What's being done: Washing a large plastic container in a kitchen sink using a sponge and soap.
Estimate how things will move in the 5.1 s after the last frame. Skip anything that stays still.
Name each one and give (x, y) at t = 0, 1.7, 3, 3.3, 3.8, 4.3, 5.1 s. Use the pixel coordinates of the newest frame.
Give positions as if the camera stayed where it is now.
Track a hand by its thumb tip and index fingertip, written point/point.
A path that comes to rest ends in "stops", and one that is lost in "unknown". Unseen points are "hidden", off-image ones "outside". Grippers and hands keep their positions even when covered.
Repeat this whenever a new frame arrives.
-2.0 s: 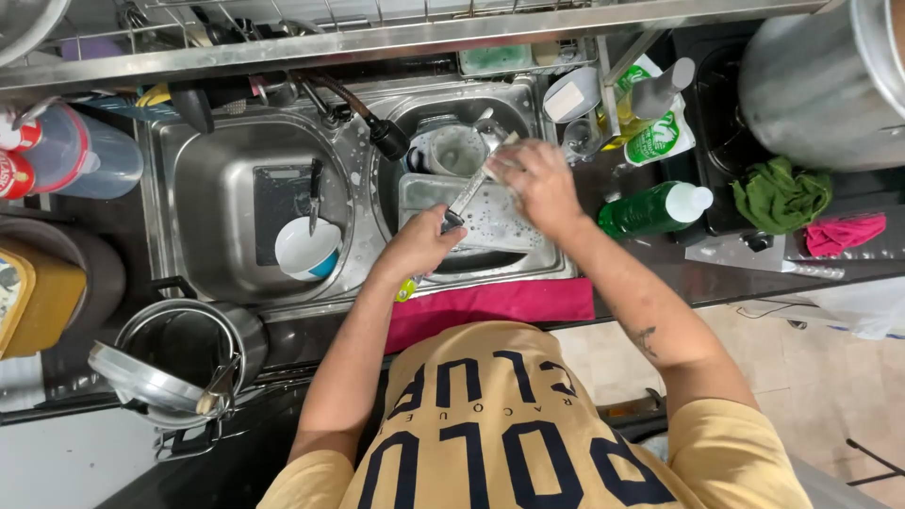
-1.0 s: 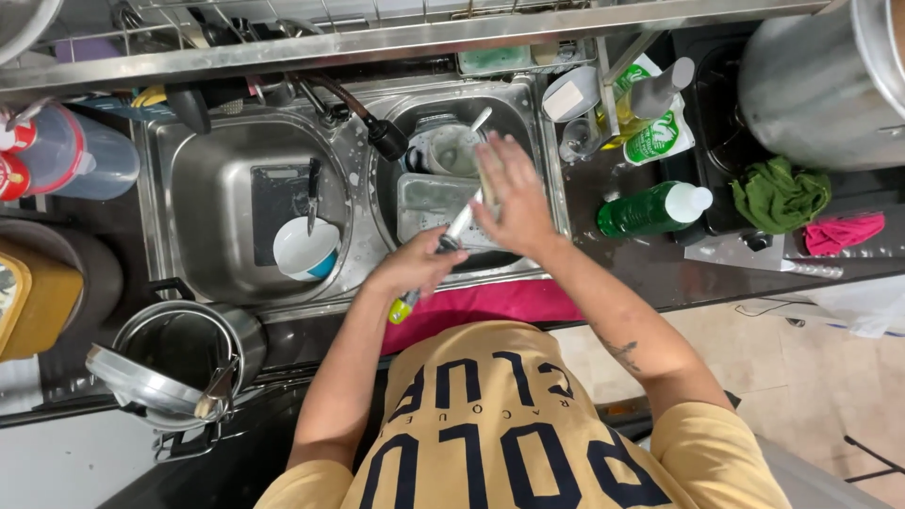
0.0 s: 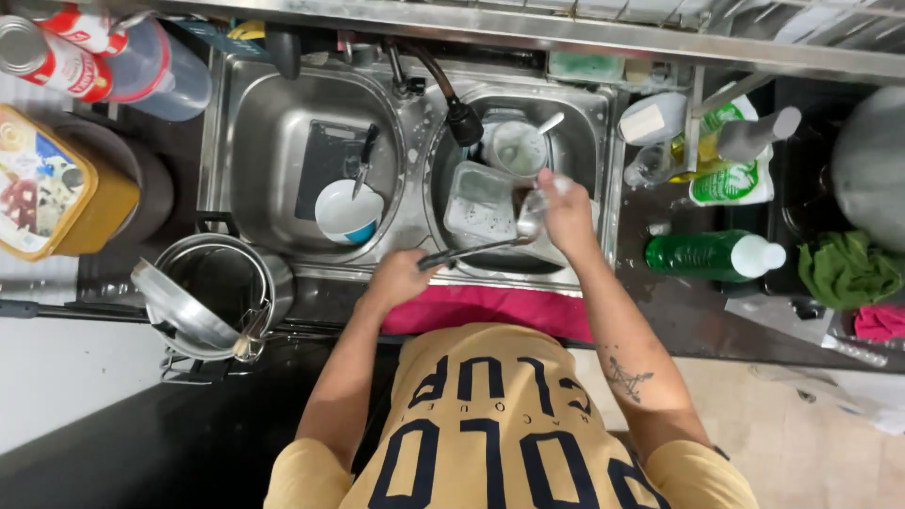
steel ladle with black and lime handle: (471, 250) (345, 171) stops
yellowish scouring sponge: (549, 195) (593, 39) (515, 210) (587, 169) (488, 232) (489, 244) (469, 247)
long steel tongs: hidden hidden (521, 189) (516, 205) (518, 183) (521, 211) (503, 207)
left hand: (440, 271)/(429, 269) (486, 203)/(493, 191) (494, 228)/(475, 245) (481, 245)/(461, 260) (505, 233)/(482, 241) (498, 251)/(473, 256) (475, 255)/(452, 257)
right hand: (541, 172)/(547, 184) (610, 54)/(615, 52) (515, 197)/(504, 206) (590, 171)/(579, 167) (487, 235)/(486, 232) (549, 191)/(543, 190) (639, 152)/(634, 159)

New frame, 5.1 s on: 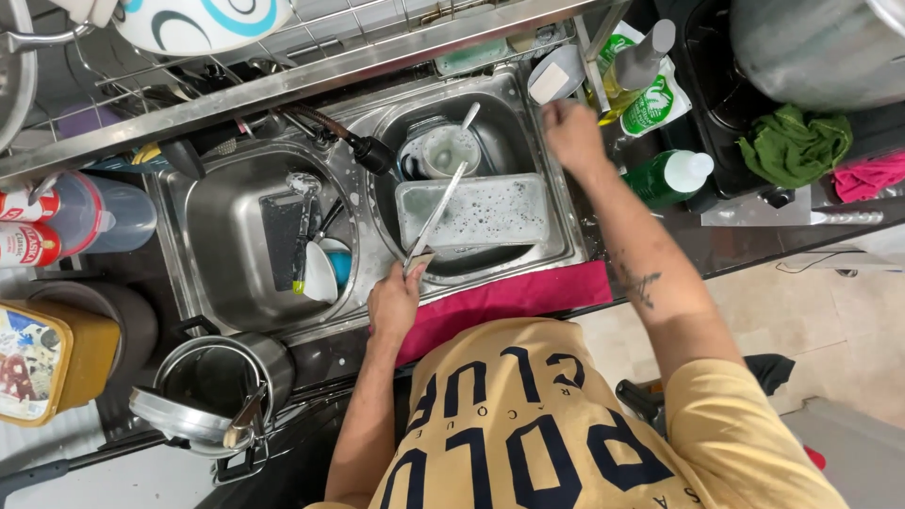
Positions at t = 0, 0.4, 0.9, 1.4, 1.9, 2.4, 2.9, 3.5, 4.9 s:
yellowish scouring sponge: (420, 263) (417, 263) (432, 243) (451, 234) (493, 160) (452, 243) (479, 178) (469, 193) (504, 147)
long steel tongs: (437, 215) (430, 213) (438, 188) (453, 191) (447, 214) (457, 206) stops
left hand: (427, 269)/(410, 278) (417, 268)/(405, 275) (433, 242)/(427, 249) (442, 242)/(444, 233) (425, 269)/(425, 269) (448, 260)/(445, 273) (435, 265)/(435, 294) (439, 261)/(434, 289) (429, 266)/(428, 270)
right hand: (540, 115)/(541, 122) (577, 121)/(580, 107) (452, 219)/(450, 215) (437, 231)/(443, 218) (492, 145)/(497, 143) (443, 228)/(444, 233) (475, 161)/(472, 165) (467, 172)/(469, 178) (500, 133)/(499, 135)

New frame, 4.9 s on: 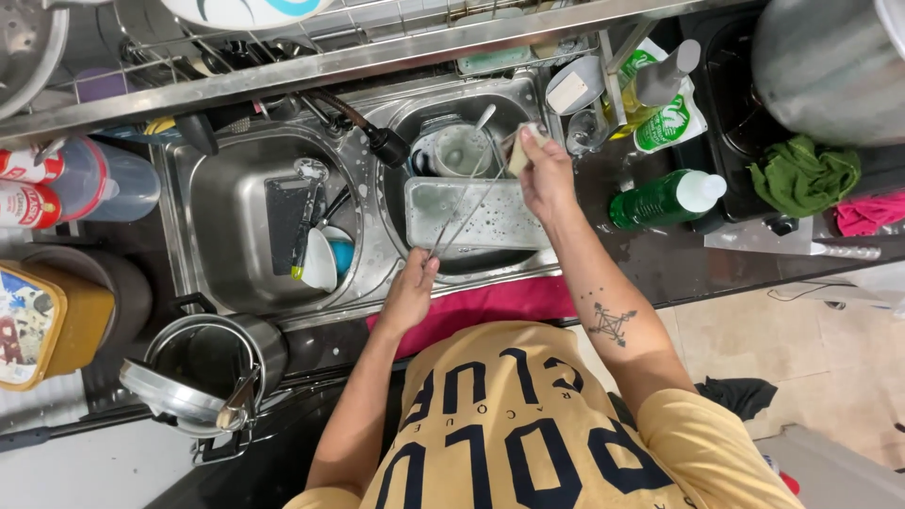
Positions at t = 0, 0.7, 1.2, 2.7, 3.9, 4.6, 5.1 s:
yellowish scouring sponge: (522, 150) (522, 157) (478, 208) (445, 240) (509, 200) (508, 180) (483, 229)
long steel tongs: (464, 205) (465, 204) (470, 204) (393, 213) (487, 213) (436, 215) (488, 215)
left hand: (437, 262)/(435, 266) (431, 264)/(427, 265) (436, 263)/(430, 265) (422, 213)/(445, 236) (477, 251)/(463, 262) (432, 262)/(419, 259) (469, 272)/(460, 266)
right hand: (520, 136)/(518, 137) (523, 140)/(526, 149) (474, 191)/(477, 190) (446, 254)/(447, 247) (549, 170)/(510, 203) (528, 144)/(502, 168) (500, 193)/(478, 225)

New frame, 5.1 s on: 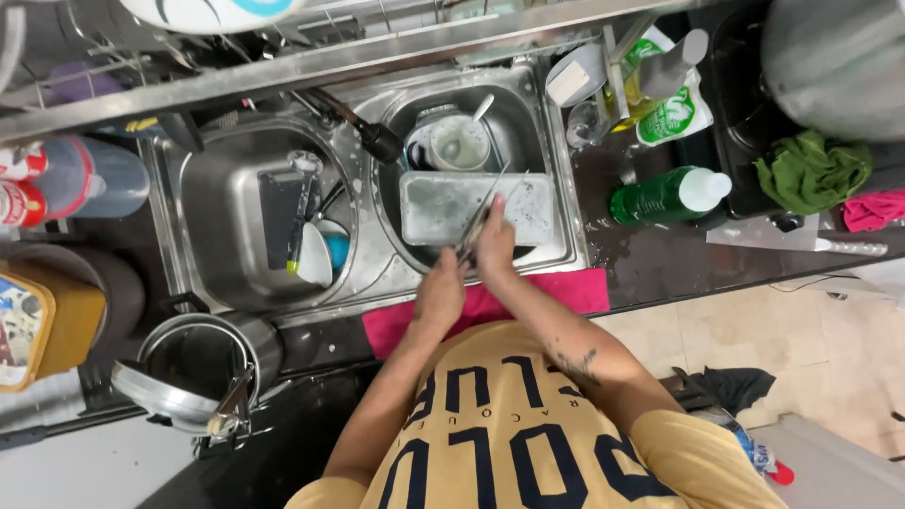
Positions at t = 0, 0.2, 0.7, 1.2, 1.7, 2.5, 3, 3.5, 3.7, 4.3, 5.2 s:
yellowish scouring sponge: (478, 229) (500, 191) (524, 186) (536, 188) (553, 184) (486, 28) (537, 108) (477, 193) (457, 194) (464, 197) (437, 210)
long steel tongs: (484, 212) (468, 227) (319, 244) (318, 231) stops
kitchen scissors with black and white handles: hidden hidden hidden hidden hidden (420, 180) (408, 194) (459, 217) (453, 205) (452, 221) (432, 194)
left hand: (463, 273)/(454, 266) (447, 277)/(434, 278) (328, 289)/(325, 290) (413, 229)/(406, 212) (476, 218)/(477, 213) (421, 155)/(422, 166) (359, 164)/(375, 174) (436, 203)/(427, 209) (455, 217)/(436, 203) (455, 242)/(444, 238) (414, 184)/(430, 176)
right hand: (495, 193)/(473, 224) (513, 152)/(493, 189) (531, 156)/(523, 180) (543, 163)/(537, 176) (559, 157)/(550, 170) (507, 9)/(503, 8) (534, 106)/(533, 90) (487, 164)/(473, 181) (457, 165)/(452, 185) (461, 157)/(442, 181) (432, 216)/(442, 183)

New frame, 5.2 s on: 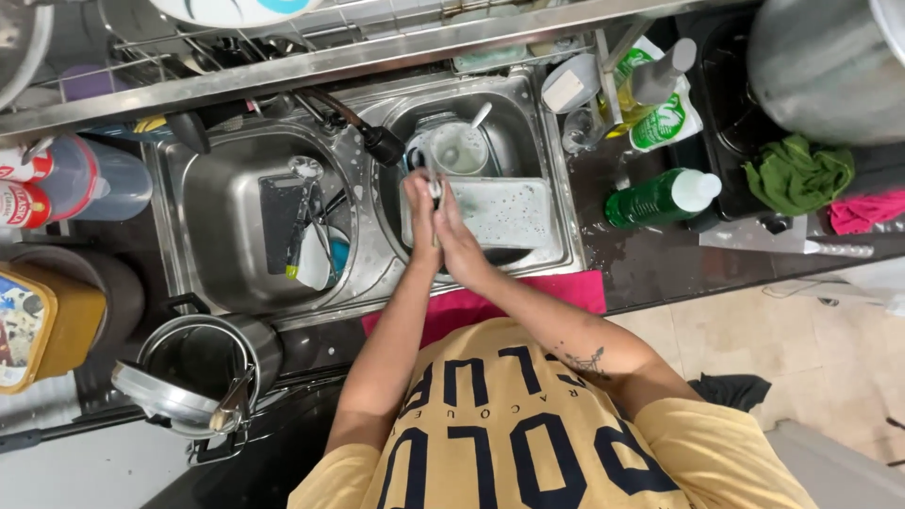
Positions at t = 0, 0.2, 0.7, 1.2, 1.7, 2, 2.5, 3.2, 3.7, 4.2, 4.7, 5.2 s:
yellowish scouring sponge: (440, 205) (445, 204) (455, 202) (465, 207) (477, 205) (457, 214) (482, 168) (489, 23) (477, 24) (476, 86) (474, 166) (478, 164)
kitchen scissors with black and white handles: (434, 191) (438, 182) (440, 191) (445, 185) (442, 195) (454, 179) (425, 196) (388, 219) (402, 208) (433, 210) (422, 200) (434, 177)
left hand: (418, 181)/(432, 175) (428, 172)/(445, 154) (448, 188)/(449, 182) (454, 183)/(462, 177) (427, 166)/(436, 172) (423, 153)/(456, 152) (447, 191)/(452, 182) (405, 198)/(395, 190) (399, 196)/(405, 188) (447, 191)/(453, 195) (431, 197)/(426, 194) (407, 150)/(443, 155)
right hand: (435, 210)/(444, 180) (446, 194)/(453, 179) (457, 171)/(453, 184) (473, 186)/(469, 200) (484, 167)/(465, 192) (468, 181)/(446, 195) (479, 146)/(471, 178) (486, 16)/(501, 19) (480, 31)/(488, 36) (448, 190)/(457, 191) (489, 134)/(475, 157) (450, 185)/(452, 187)

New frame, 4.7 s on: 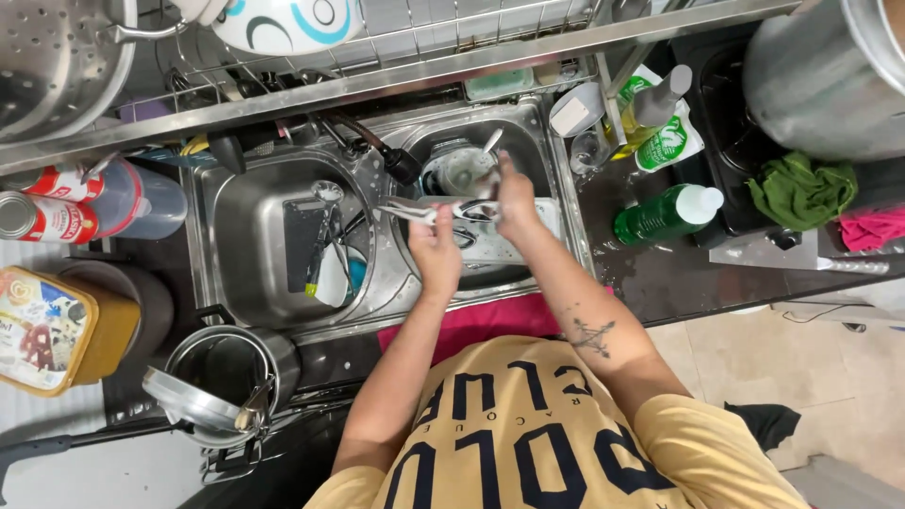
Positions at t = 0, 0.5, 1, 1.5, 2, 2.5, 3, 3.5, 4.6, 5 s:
yellowish scouring sponge: (485, 184) (489, 181) (493, 179) (481, 200) (490, 200) (466, 217) (463, 223) (464, 220) (476, 215) (500, 201)
kitchen scissors with black and white handles: (437, 213) (449, 189) (463, 207) (459, 209) (470, 212) (461, 198) (453, 200) (449, 199) (449, 195) (474, 199)
left hand: (446, 211)/(441, 209) (425, 165)/(458, 169) (479, 203)/(482, 216) (473, 201)/(483, 226) (473, 209)/(492, 246) (451, 186)/(460, 175) (450, 180)/(481, 186) (439, 189)/(470, 187) (457, 195)/(462, 187) (478, 215)/(472, 230)
right hand: (499, 154)/(487, 175) (463, 201)/(465, 203) (490, 163)/(495, 195) (485, 176)/(479, 181) (501, 176)/(492, 197) (458, 202)/(460, 212) (458, 212)/(462, 230) (453, 232)/(455, 224) (482, 198)/(481, 204) (498, 183)/(490, 209)

